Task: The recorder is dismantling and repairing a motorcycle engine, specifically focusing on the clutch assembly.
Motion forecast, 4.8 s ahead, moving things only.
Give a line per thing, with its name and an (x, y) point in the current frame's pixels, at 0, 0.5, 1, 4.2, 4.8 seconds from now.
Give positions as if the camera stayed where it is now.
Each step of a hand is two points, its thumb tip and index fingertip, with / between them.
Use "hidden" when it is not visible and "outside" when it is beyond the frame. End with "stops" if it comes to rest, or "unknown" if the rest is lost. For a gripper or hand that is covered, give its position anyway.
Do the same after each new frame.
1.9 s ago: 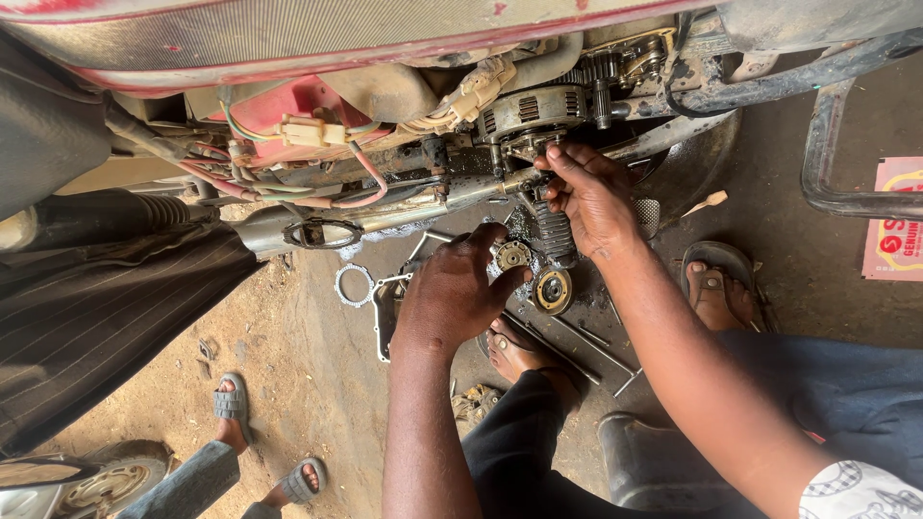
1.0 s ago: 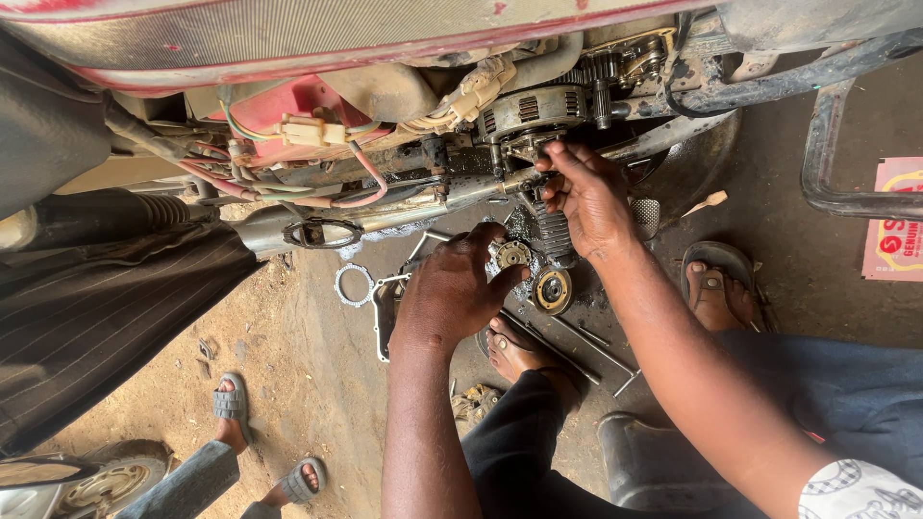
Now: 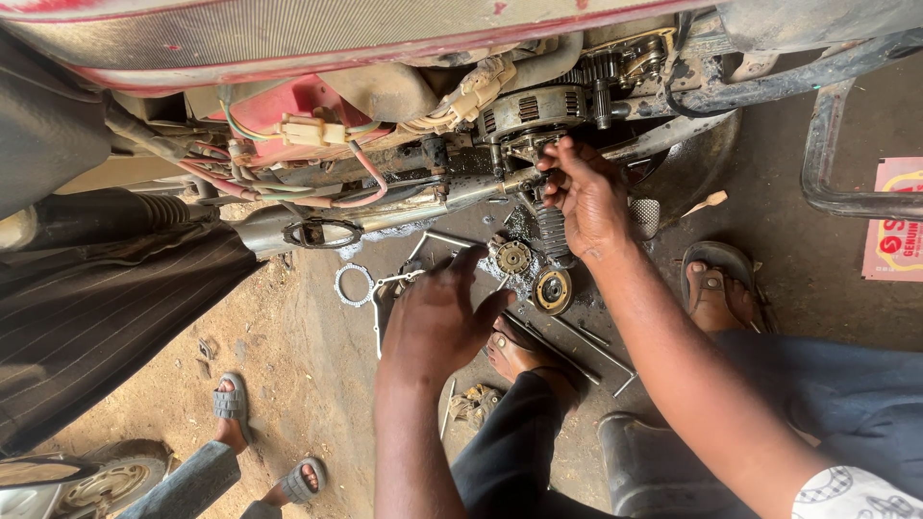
steel T-handle socket wrench: (545, 343) (545, 343) (545, 343) hidden (514, 294)
right hand: (563, 145)/(555, 154) (560, 142)/(556, 146) (551, 146)/(552, 151) (499, 224)/(552, 127) (521, 216)/(546, 125)

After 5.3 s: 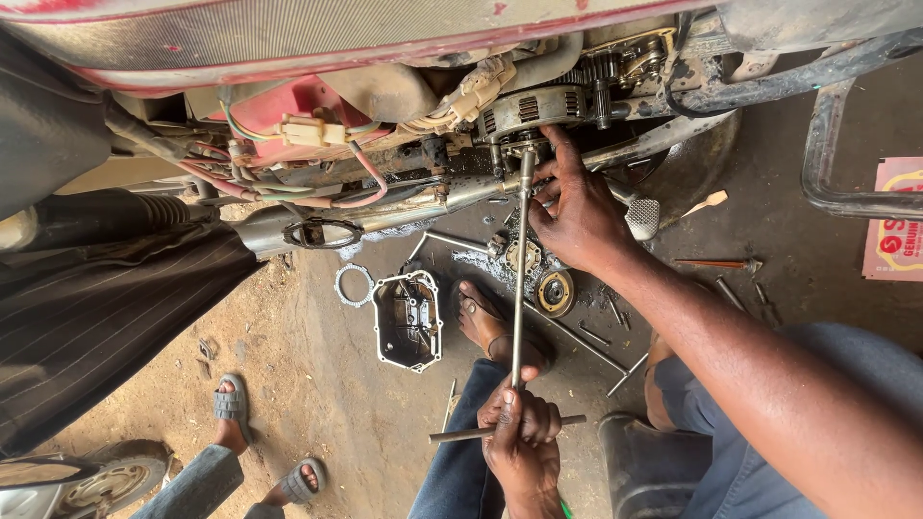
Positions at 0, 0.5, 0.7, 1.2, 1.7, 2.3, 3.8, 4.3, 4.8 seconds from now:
steel T-handle socket wrench: (521, 288) (536, 281) (544, 277) (546, 281) (555, 275) (557, 275) (547, 280) (553, 274) (554, 271)
left hand: (507, 392)/(529, 372) (544, 372)/(544, 352) (547, 389)/(533, 351) (570, 432)/(541, 409) (633, 435)/(633, 421) (587, 431)/(610, 421) (618, 427)/(632, 432) (593, 409)/(588, 377) (565, 409)/(561, 394)
right hand: (524, 207)/(549, 121) (542, 214)/(556, 173) (519, 303)/(547, 313) (531, 303)/(551, 339) (536, 282)/(557, 317) (537, 271)/(548, 296) (530, 313)/(549, 345) (534, 299)/(556, 330) (535, 293)/(557, 325)

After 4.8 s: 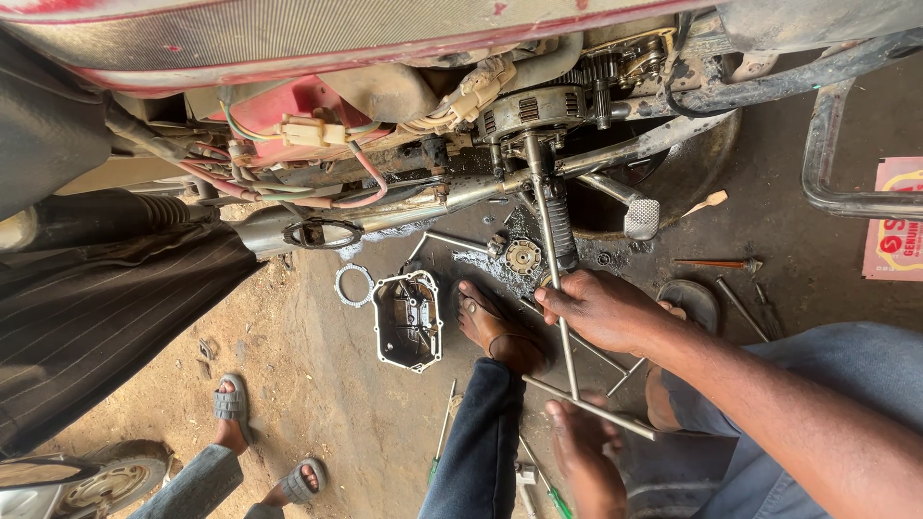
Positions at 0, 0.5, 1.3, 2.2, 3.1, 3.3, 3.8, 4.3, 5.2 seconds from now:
left hand: (565, 409)/(561, 395) (573, 399)/(584, 380) (562, 391)/(570, 381) (562, 412)/(537, 391) (536, 399)/(591, 398) (555, 389)/(591, 365) (537, 387)/(570, 383) (557, 370)/(571, 369) (551, 368)/(556, 355)
right hand: (535, 293)/(557, 325) (536, 289)/(558, 320) (534, 289)/(549, 313) (532, 314)/(553, 344) (535, 283)/(544, 303) (533, 284)/(547, 307) (530, 296)/(552, 325) (533, 223)/(559, 145) (526, 210)/(552, 147)

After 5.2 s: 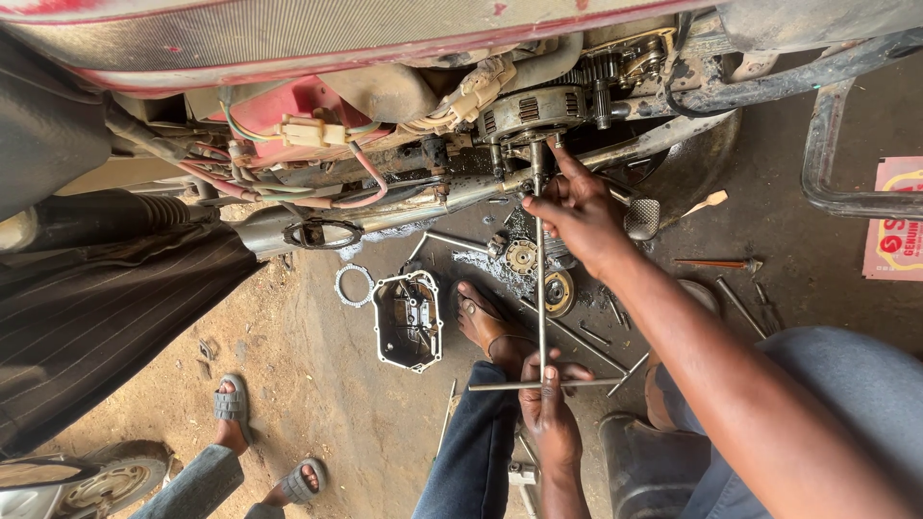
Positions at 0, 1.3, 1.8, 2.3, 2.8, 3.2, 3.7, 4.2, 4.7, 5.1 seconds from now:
steel T-handle socket wrench: (541, 265) (552, 272) (569, 278) (562, 278) (561, 270) (568, 271) stops
left hand: (551, 367)/(557, 354) (594, 386)/(548, 355) (575, 394)/(585, 385) (562, 395)/(578, 388) (564, 440)/(530, 420) (638, 425)/(650, 427) (617, 423)/(626, 415) (602, 410)/(617, 399) (599, 406)/(585, 389) (615, 412)/(634, 393)
right hand: (526, 209)/(552, 146) (541, 308)/(557, 329) (551, 279)/(561, 292) (546, 279)/(563, 301) (541, 319)/(564, 352) (546, 299)/(570, 330) (549, 290)/(567, 314) (549, 283)/(564, 310) (552, 273)/(568, 310) (554, 258)/(570, 298)

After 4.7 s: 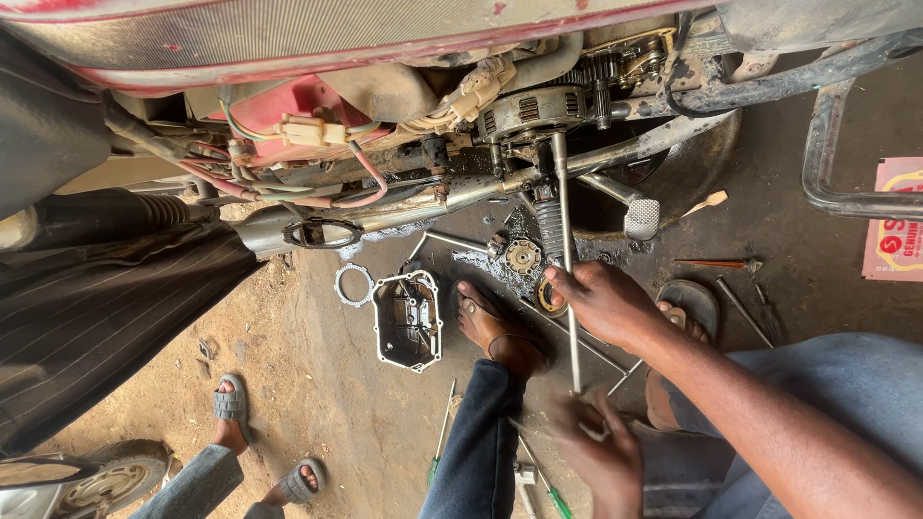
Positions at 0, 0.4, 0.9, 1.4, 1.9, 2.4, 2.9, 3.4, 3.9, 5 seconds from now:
steel T-handle socket wrench: (568, 265) (574, 266) (577, 269) (570, 269) (568, 269) (534, 284) (523, 277) (523, 274) (530, 273) (533, 269)
left hand: (599, 404)/(584, 388) (615, 411)/(634, 392) (604, 395)/(557, 382) (599, 384)/(564, 355) (589, 379)/(560, 360) (554, 392)/(557, 383) (537, 384)/(533, 364) (551, 415)/(521, 395) (608, 416)/(611, 425) (569, 387)/(566, 375)
right hand: (552, 272)/(568, 309) (554, 257)/(570, 296) (553, 252)/(576, 297) (552, 249)/(574, 296) (550, 249)/(568, 293) (516, 276)/(530, 305) (505, 291)/(522, 314) (507, 318)/(530, 348) (512, 296)/(534, 325) (513, 277)/(534, 307)

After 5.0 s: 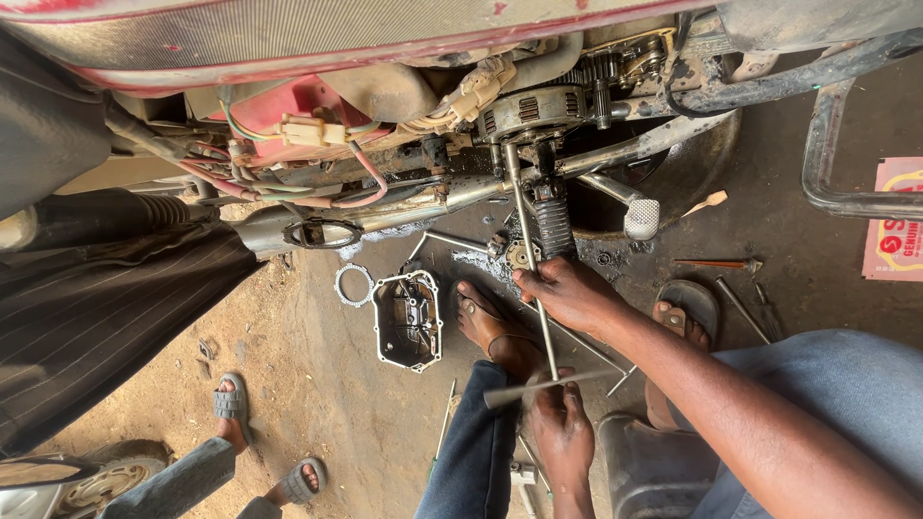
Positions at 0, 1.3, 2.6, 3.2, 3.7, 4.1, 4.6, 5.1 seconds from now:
left hand: (568, 386)/(565, 374) (562, 381)/(546, 368) (539, 388)/(528, 377) (539, 398)/(558, 388) (548, 400)/(547, 382) (551, 384)/(541, 371) (564, 378)/(518, 370) (577, 356)/(571, 354)
right hand: (512, 276)/(534, 306) (517, 308)/(539, 340) (515, 300)/(536, 331) (515, 297)/(538, 328) (515, 294)/(535, 327) (513, 292)/(534, 324) (514, 290)/(536, 322) (518, 286)/(540, 315)

